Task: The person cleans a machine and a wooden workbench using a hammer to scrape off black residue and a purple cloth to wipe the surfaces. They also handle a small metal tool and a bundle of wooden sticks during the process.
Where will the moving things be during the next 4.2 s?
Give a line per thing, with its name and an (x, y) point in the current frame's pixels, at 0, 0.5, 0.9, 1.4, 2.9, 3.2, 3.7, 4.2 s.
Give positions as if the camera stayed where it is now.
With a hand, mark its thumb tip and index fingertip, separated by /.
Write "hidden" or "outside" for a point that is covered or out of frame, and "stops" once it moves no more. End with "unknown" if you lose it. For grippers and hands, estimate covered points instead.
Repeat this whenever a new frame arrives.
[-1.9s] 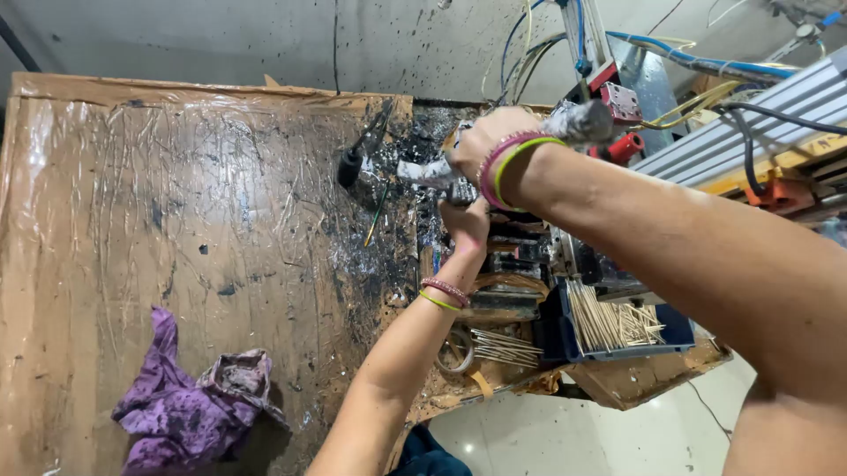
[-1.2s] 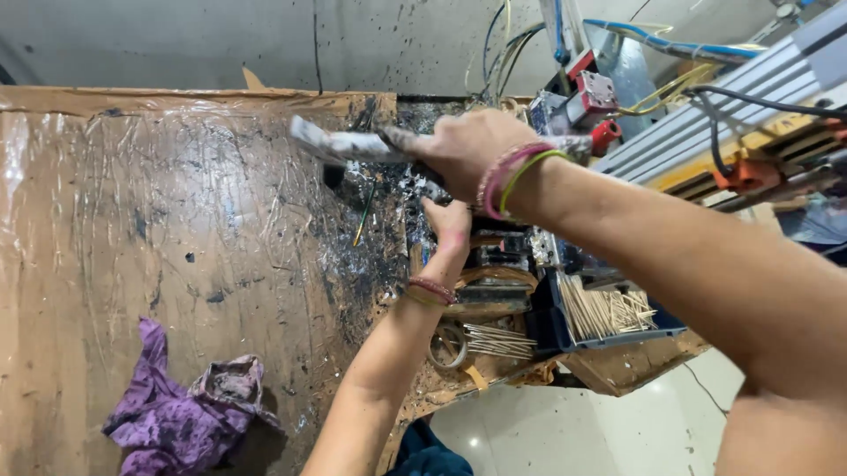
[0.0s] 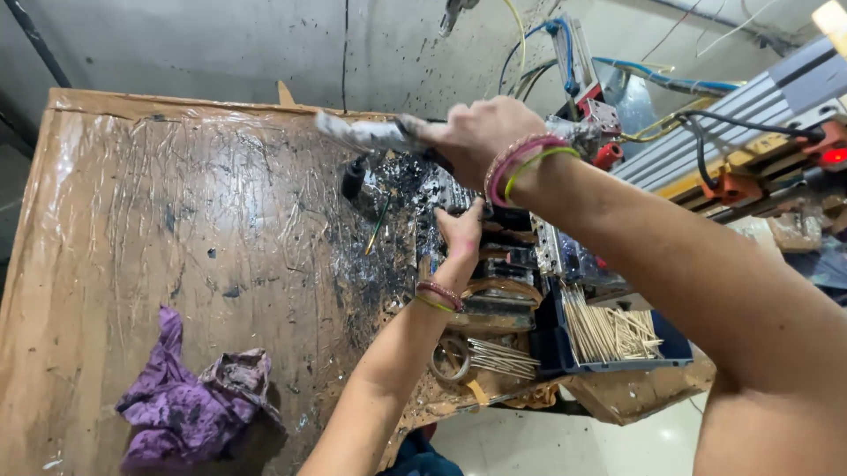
paint-spattered hammer: (443, 135) (452, 121) (487, 136) (493, 133) (484, 144) (503, 177) (482, 126) (517, 144)
speckled square metal block: (453, 189) (458, 189) (460, 191) (460, 191) (466, 197) (465, 198) (414, 203) (463, 194)
left hand: (480, 200)/(443, 205) (479, 201)/(439, 207) (482, 203)/(450, 205) (485, 202)/(457, 205) (491, 208)/(463, 207) (495, 206)/(480, 202) (427, 217)/(410, 214) (489, 202)/(459, 203)
right hand: (447, 153)/(418, 130) (459, 140)/(422, 117) (480, 146)/(455, 133) (484, 143)/(471, 136) (483, 162)/(473, 151) (499, 180)/(461, 167) (483, 129)/(450, 108) (506, 159)/(497, 139)

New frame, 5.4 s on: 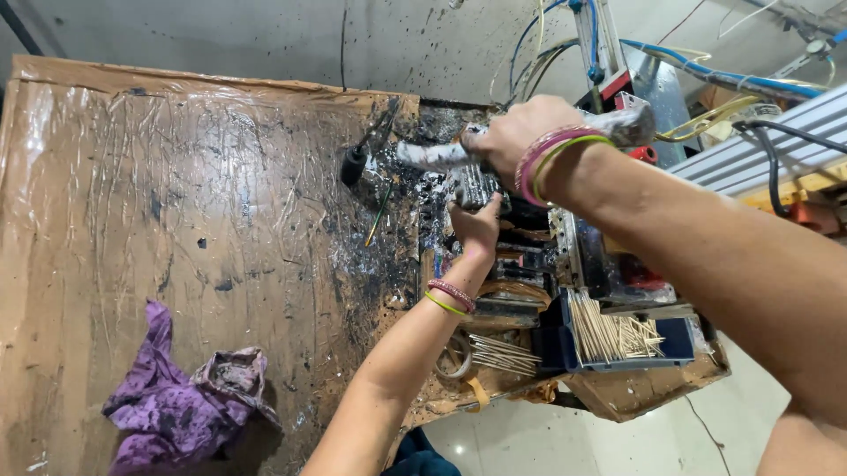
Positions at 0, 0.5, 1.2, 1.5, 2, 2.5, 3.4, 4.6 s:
paint-spattered hammer: (516, 143) (515, 143) (526, 164) (528, 222) (346, 390) (411, 328) (478, 271) (488, 270)
speckled square metal block: (474, 185) (473, 185) (469, 191) (367, 232) (280, 347) (291, 363) stops
left hand: (497, 193)/(474, 196) (499, 193)/(469, 193) (496, 199)/(479, 200) (378, 244)/(365, 243) (302, 376)/(281, 367) (404, 319)/(398, 288) (460, 268)/(451, 248) (467, 266)/(462, 246)
right hand: (495, 155)/(492, 154) (510, 155)/(489, 148) (502, 170)/(489, 167) (460, 156)/(417, 82) (354, 395)/(354, 368) (425, 418)/(439, 376) (464, 424)/(479, 385) (473, 432)/(488, 394)

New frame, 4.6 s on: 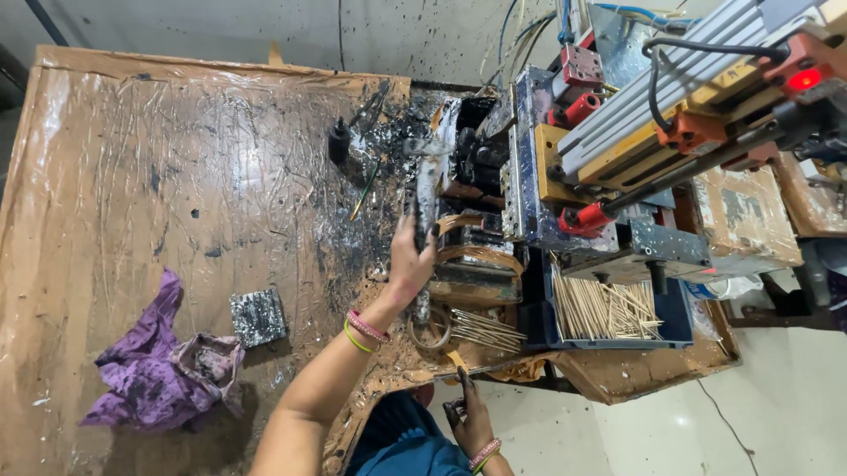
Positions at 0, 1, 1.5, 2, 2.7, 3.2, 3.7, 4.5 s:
paint-spattered hammer: (425, 225) (425, 229) (365, 265) (296, 408) (296, 408) (296, 408) (296, 408) hidden
thin blackened metal tool: hidden hidden hidden hidden (419, 279) (286, 344) (307, 304) (461, 222)
left hand: (430, 233)/(427, 214) (434, 234)/(429, 221) (371, 264)/(369, 253) (290, 391)/(282, 361) (422, 280)/(412, 263) (292, 337)/(275, 332) (314, 311)/(310, 296) (448, 226)/(457, 227)
right hand: (449, 406)/(465, 369) (453, 409)/(466, 371) (433, 391)/(443, 358) (386, 386)/(390, 355) (518, 372)/(508, 356) (476, 357)/(473, 341) (354, 291)/(347, 280) (456, 269)/(465, 241)

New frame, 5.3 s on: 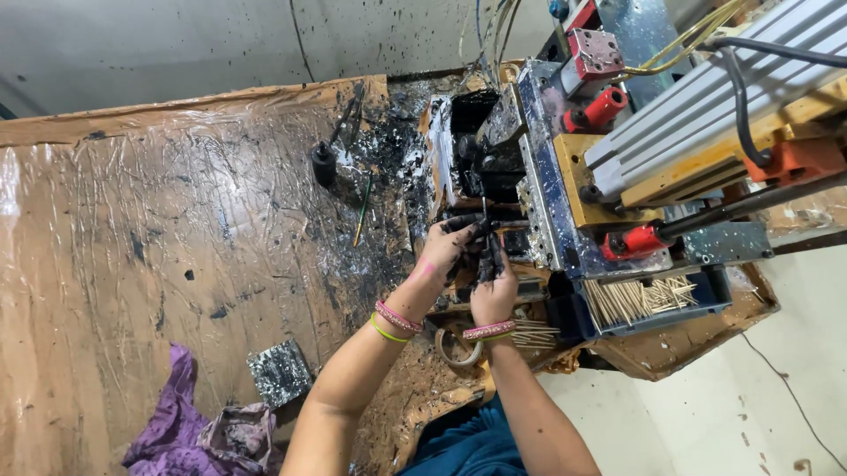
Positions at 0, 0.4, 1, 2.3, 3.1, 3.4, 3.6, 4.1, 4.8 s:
thin blackened metal tool: (484, 218) (484, 219) (481, 223) (464, 228) (460, 229) (463, 214) (457, 206) (458, 204) (463, 197)
left hand: (477, 225)/(483, 220) (481, 223)/(489, 218) (475, 217)/(481, 212) (463, 231)/(475, 213) (453, 241)/(459, 223) (451, 226)/(458, 209) (446, 208)/(456, 200) (444, 212)/(456, 198) (459, 204)/(449, 199)
right hand: (487, 269)/(492, 239) (491, 258)/(488, 247) (486, 250)/(486, 241) (472, 261)/(479, 240) (469, 260)/(475, 244) (469, 216)/(471, 207) (468, 205)/(466, 201) (472, 202)/(473, 198) (481, 192)/(474, 187)

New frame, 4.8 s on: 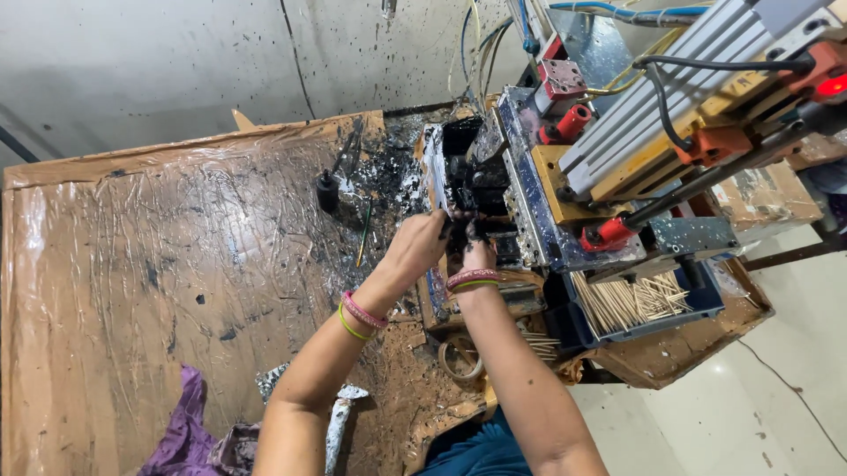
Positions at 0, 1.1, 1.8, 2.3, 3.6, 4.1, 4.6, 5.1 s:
thin blackened metal tool: (454, 223) hidden hidden (465, 232) (450, 257) (444, 247) (441, 231) (439, 234)
left hand: (449, 230)/(440, 226) (506, 204)/(508, 198) (478, 236)/(492, 228) (475, 229)/(472, 225) (448, 262)/(451, 241) (429, 259)/(429, 243) (433, 238)/(437, 227) (429, 238)/(431, 232)
right hand: (471, 218)/(465, 213) (470, 239)/(462, 231) (463, 296)/(459, 279) (474, 305)/(471, 287) (476, 305)/(475, 279) (466, 244)/(456, 253) (467, 234)/(461, 233) (464, 226)/(467, 228)

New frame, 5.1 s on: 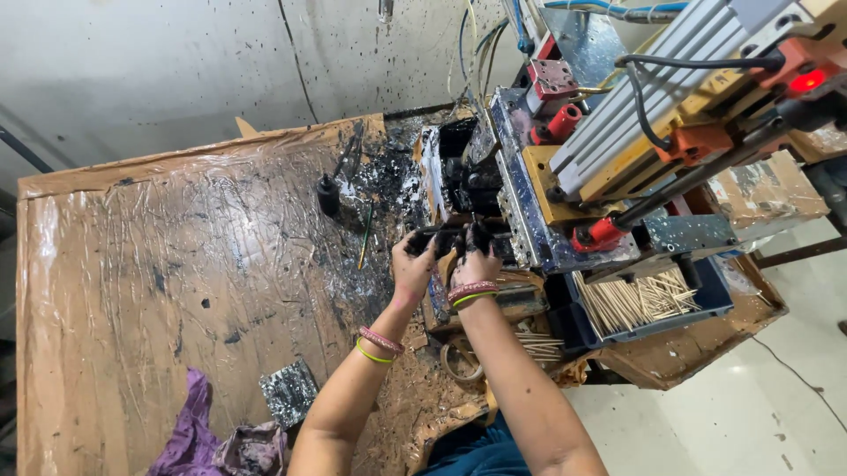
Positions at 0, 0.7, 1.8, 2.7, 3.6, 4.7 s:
thin blackened metal tool: (446, 234) (442, 232) (451, 235) (445, 196) hidden hidden
left hand: (435, 239)/(438, 232) (437, 239)/(438, 234) (439, 243)/(442, 237) (444, 200)/(442, 176) (487, 199)/(485, 158) (452, 181)/(444, 147)
right hand: (471, 227)/(474, 229) (468, 228)/(470, 226) (471, 227)/(472, 219) (472, 244)/(461, 229) (521, 323)/(504, 311) (505, 315)/(498, 293)

